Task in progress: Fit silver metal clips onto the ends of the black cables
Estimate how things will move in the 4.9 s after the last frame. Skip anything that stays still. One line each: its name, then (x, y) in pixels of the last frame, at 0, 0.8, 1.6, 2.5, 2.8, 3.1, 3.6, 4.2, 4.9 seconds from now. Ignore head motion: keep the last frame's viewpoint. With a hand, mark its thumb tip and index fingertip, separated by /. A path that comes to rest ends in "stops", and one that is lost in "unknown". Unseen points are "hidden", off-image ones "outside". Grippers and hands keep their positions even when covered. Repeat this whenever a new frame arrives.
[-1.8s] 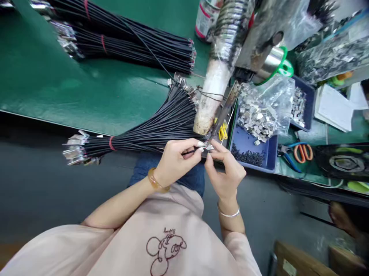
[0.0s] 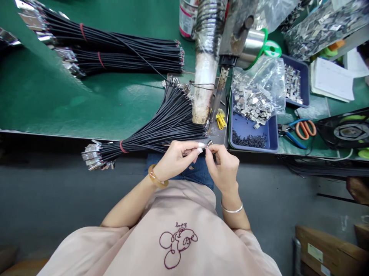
black cable: (189, 151) (191, 148) (193, 149) (191, 149) (191, 148) (192, 144) (192, 142) (194, 148) hidden
left hand: (202, 150)/(205, 155) (205, 146)/(204, 153) (204, 147)/(201, 149) (206, 146)/(206, 147) (206, 145)/(206, 146) (204, 140)/(204, 145) (205, 138)/(204, 142) (206, 146)/(205, 150) (199, 136)/(200, 140)
right hand: (207, 151)/(205, 153) (242, 126)/(242, 130) (212, 142)/(209, 147) (232, 145)/(231, 139) (226, 146)/(226, 143) (213, 144)/(213, 147) (212, 139)/(211, 141) (218, 148)/(217, 148) (257, 129)/(257, 132)

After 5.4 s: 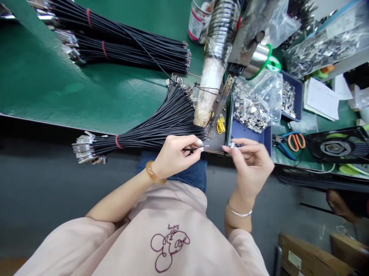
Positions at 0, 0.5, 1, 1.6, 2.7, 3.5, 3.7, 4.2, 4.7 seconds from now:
black cable: (191, 150) (189, 148) (189, 149) (191, 145) (190, 139) (191, 140) (192, 142) (190, 140) (190, 138)
silver metal clip: (232, 145) (206, 147) (206, 148) (210, 145) (210, 137) (210, 139) stops
left hand: (199, 149)/(202, 150) (204, 151)/(202, 155) (204, 155)/(201, 160) (204, 148)/(203, 151) (204, 140)/(204, 143) (204, 143)/(202, 147) (204, 144)/(203, 149) (205, 141)/(204, 146) (205, 140)/(206, 145)
right hand: (233, 147)/(237, 152) (206, 150)/(204, 150) (208, 151)/(207, 151) (210, 154)/(212, 152) (208, 147)/(208, 152) (207, 150)/(207, 155) (208, 150)/(209, 153) (211, 145)/(211, 147) (211, 144)/(211, 147)

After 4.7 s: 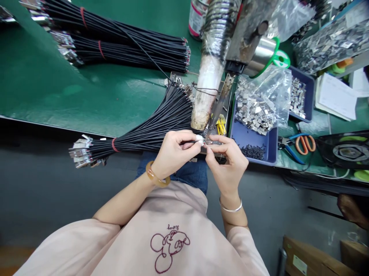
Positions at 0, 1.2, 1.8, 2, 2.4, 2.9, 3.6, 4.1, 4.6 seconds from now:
black cable: (187, 142) (189, 144) (189, 144) (188, 144) (189, 143) (189, 144) (191, 142) (191, 146) (183, 158)
silver metal clip: (206, 144) (208, 144) (208, 144) (208, 143) (208, 142) (209, 142) (209, 143) (209, 146) (205, 160)
left hand: (202, 144)/(204, 149) (201, 147)/(203, 151) (200, 148)/(201, 153) (202, 145)/(200, 152) (202, 144)/(203, 150) (201, 145)/(199, 155) (201, 146)/(203, 151) (202, 150)/(205, 154) (198, 161)/(199, 165)
right hand: (209, 149)/(209, 151) (208, 148)/(208, 150) (208, 151)/(209, 154) (208, 149)/(208, 153) (209, 150)/(209, 155) (209, 149)/(209, 153) (210, 152)/(211, 155) (209, 153)/(210, 155) (208, 159)/(210, 161)

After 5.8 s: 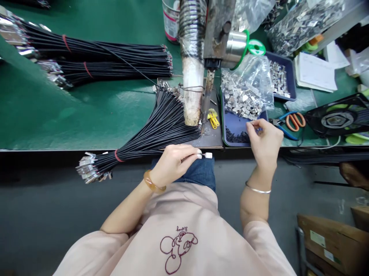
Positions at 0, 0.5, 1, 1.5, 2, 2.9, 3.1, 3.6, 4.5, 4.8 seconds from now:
black cable: (190, 156) (187, 148) (188, 150) (188, 150) (188, 150) (186, 143) (186, 142) (187, 145) hidden hidden
silver metal clip: (208, 155) (205, 146) (202, 140) (203, 140) (204, 141) (203, 139) (203, 138) (204, 142) hidden hidden
left hand: (199, 155)/(201, 158) (200, 150)/(200, 152) (197, 150)/(196, 151) (197, 150)/(196, 152) (197, 150)/(196, 153) (199, 140)/(199, 143) (198, 140)/(199, 142) (199, 143)/(199, 147) (193, 138)/(194, 141) (193, 145)/(197, 148)
right hand: (245, 124)/(246, 129) (241, 124)/(241, 126) (207, 143)/(204, 147) (207, 143)/(204, 149) (203, 145)/(204, 151) (207, 143)/(208, 145) (206, 141)/(208, 143) (207, 146)/(208, 149) (248, 120)/(250, 121) (246, 126)/(248, 129)

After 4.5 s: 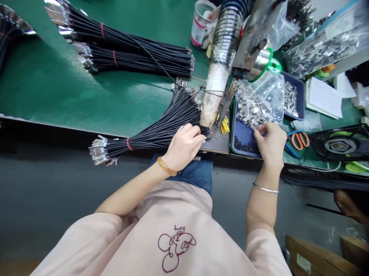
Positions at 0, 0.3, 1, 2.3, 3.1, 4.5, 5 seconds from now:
silver metal clip: (256, 128) (254, 134) (213, 145) (216, 146) (217, 138) (216, 140) (215, 141)
left hand: (204, 138)/(203, 142) (204, 144)/(207, 148) (209, 150)/(209, 152) (211, 151)/(210, 154) (211, 142)/(209, 146) (210, 144)/(211, 148) (208, 143)/(211, 146)
right hand: (256, 131)/(258, 132) (254, 136)/(256, 139) (215, 148)/(213, 149) (220, 152)/(223, 153) (216, 149)/(217, 151) stops

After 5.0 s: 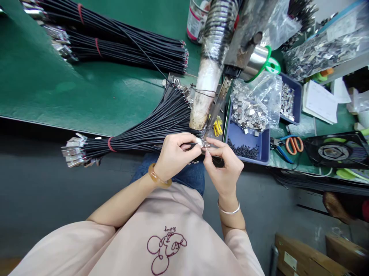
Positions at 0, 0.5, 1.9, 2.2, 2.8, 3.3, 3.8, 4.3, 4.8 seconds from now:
black cable: (186, 146) (187, 142) (187, 149) (187, 148) (187, 150) (185, 153) (186, 152) (186, 151) (190, 154)
left hand: (198, 147)/(201, 150) (200, 143)/(203, 145) (197, 146)/(199, 147) (197, 145)/(199, 146) (197, 147)/(199, 148) (199, 153)/(200, 154) (202, 159)/(201, 155) (198, 156)/(203, 153) (201, 158)/(201, 156)
right hand: (208, 152)/(205, 156) (207, 151)/(205, 154) (205, 150)/(205, 152) (204, 148)/(204, 150) (204, 152)/(204, 154) (211, 159)/(211, 160) (221, 152)/(221, 156) (201, 152)/(202, 154) (249, 143)/(246, 147)

